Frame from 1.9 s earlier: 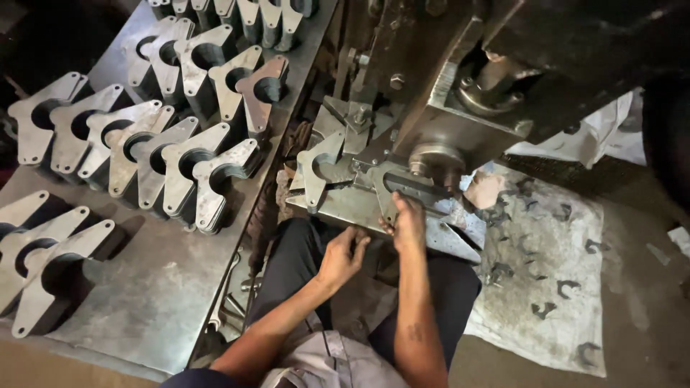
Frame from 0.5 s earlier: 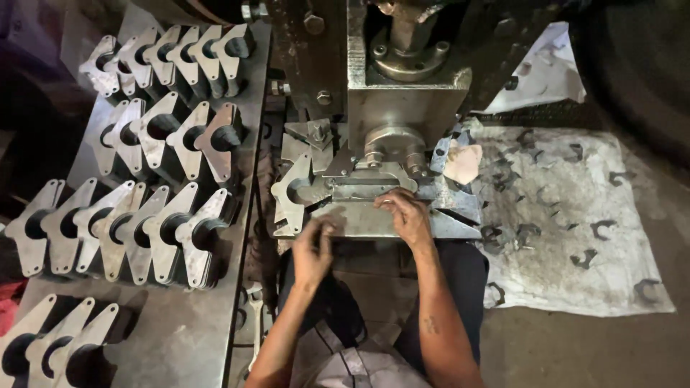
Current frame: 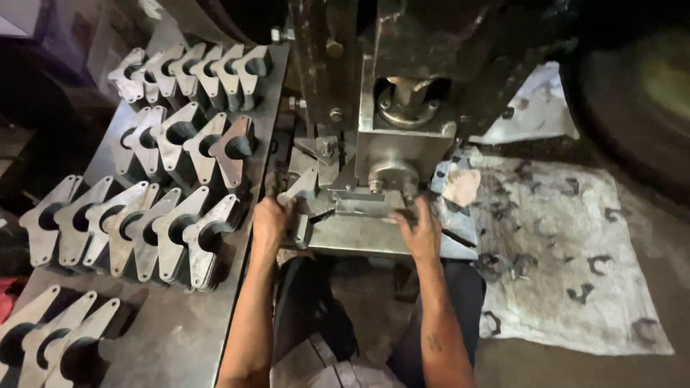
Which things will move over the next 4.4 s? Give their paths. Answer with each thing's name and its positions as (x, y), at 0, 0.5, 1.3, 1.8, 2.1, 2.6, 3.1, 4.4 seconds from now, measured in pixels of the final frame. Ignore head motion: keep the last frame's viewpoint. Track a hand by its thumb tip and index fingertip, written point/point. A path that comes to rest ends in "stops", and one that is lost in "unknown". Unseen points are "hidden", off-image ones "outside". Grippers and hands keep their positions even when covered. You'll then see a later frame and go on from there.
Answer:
flat notched metal plate: (299, 198) (356, 221) (365, 209) (374, 210) (389, 203) (395, 187) (395, 187) hidden
flat notched metal plate: hidden (291, 202) (291, 202) (291, 202) (291, 202) (291, 202) (291, 202) (375, 220)
left hand: (294, 197)/(277, 193) (351, 216)/(345, 222) (360, 219)/(354, 225) (366, 246)/(358, 232) (379, 213)/(379, 199) (376, 226)/(385, 219) (320, 220)/(320, 214) (377, 207)/(366, 221)
right hand: (399, 208)/(412, 193) (477, 205)/(466, 201) (379, 218)/(371, 223) (406, 210)/(383, 230) (415, 214)/(401, 215) (394, 218)/(385, 218) (399, 220)/(388, 216) (402, 234)/(387, 241)

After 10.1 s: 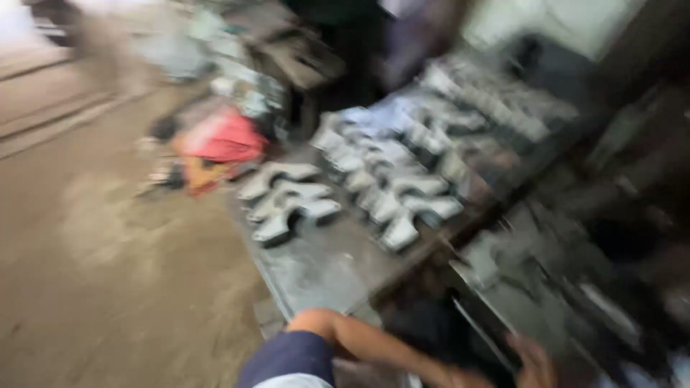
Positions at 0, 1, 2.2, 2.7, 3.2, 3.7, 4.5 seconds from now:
flat notched metal plate: hidden (507, 243) (515, 251) (553, 299) (557, 295) (562, 287) (570, 304)
left hand: outside outside (523, 261)/(507, 257) (555, 282)/(536, 293) (562, 276)/(542, 289) (518, 328)/(512, 322) (558, 293)/(561, 295)
right hand: (524, 352)/(514, 331) (609, 347)/(601, 334) (618, 340)/(666, 344) outside (558, 317)/(545, 323) (565, 318)/(549, 324) (618, 360)/(605, 338)

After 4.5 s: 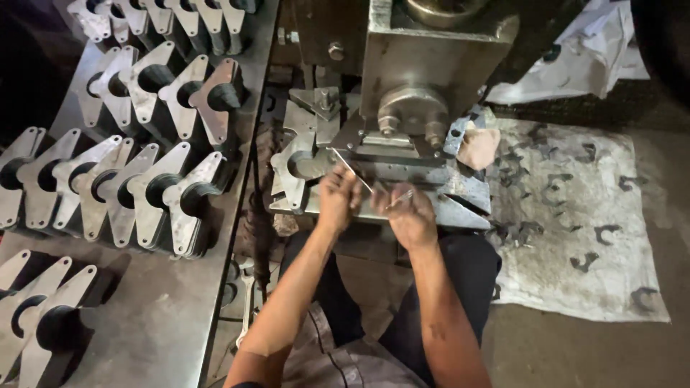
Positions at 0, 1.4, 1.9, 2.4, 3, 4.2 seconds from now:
flat notched metal plate: (361, 181) (405, 163) hidden hidden hidden hidden
flat notched metal plate: (284, 167) (283, 155) (365, 182) (368, 181) (372, 177) (412, 156)
left hand: (358, 174)/(361, 173) (275, 158)/(276, 169) (361, 165)/(358, 176) (364, 163)/(356, 178) (363, 215)/(353, 201) (349, 212)/(352, 209)
right hand: (404, 201)/(391, 190) (413, 172)/(421, 159) (449, 179)/(426, 183) (381, 185)/(374, 199) (399, 176)/(379, 191) (409, 189)/(398, 187)

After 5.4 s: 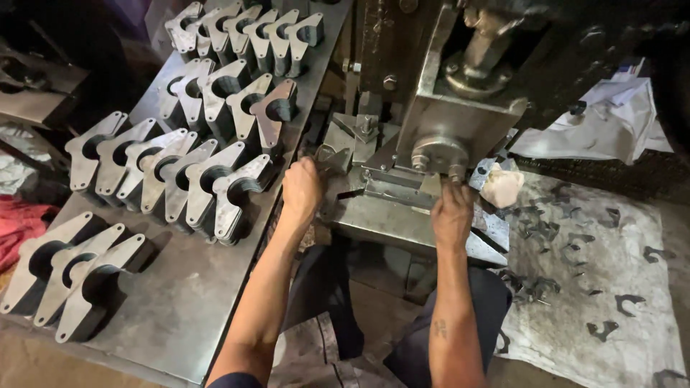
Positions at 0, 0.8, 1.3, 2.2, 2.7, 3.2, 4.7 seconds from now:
flat notched metal plate: (327, 165) (390, 185) (388, 184) (396, 186) (443, 171) (443, 171) hidden
flat notched metal plate: hidden (319, 177) (319, 177) (319, 177) (319, 177) (317, 177) (394, 184)
left hand: (315, 171)/(309, 172) (389, 176)/(382, 182) (379, 202)/(373, 206) (396, 192)/(403, 191) (387, 213)/(391, 213) (323, 171)/(302, 175) (388, 192)/(383, 205)
right hand: (438, 192)/(446, 179) (404, 201)/(394, 208) (405, 198)/(400, 207) (423, 213)/(415, 206) (426, 202)/(419, 197) (423, 199)/(422, 182) (410, 198)/(400, 206)

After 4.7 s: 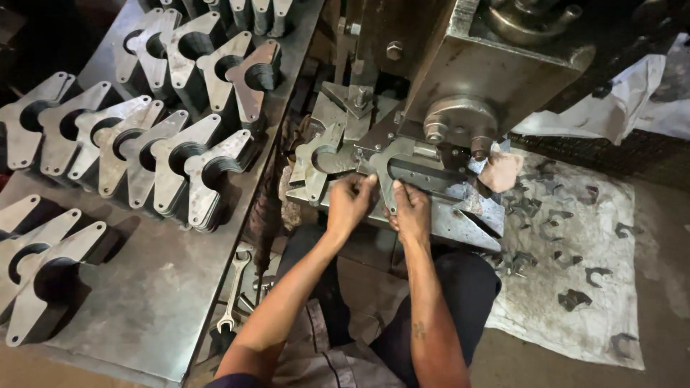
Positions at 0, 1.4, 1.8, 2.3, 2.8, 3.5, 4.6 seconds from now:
flat notched metal plate: (382, 167) (382, 174) (427, 158) (427, 158) (420, 163) hidden hidden
flat notched metal plate: (306, 158) (306, 158) (306, 158) (313, 150) (303, 148) (376, 178) (390, 181)
left hand: (374, 176)/(369, 189) (379, 175)/(381, 172) (380, 205)/(384, 200) (311, 162)/(292, 151) (296, 151)/(294, 163) (376, 162)/(369, 175) (388, 202)/(392, 176)
right hand: (397, 181)/(387, 190) (436, 197)/(416, 191) (416, 192)/(405, 184) (411, 187)/(405, 185) (430, 175)/(443, 163) (398, 193)/(381, 199) (442, 196)/(416, 206)

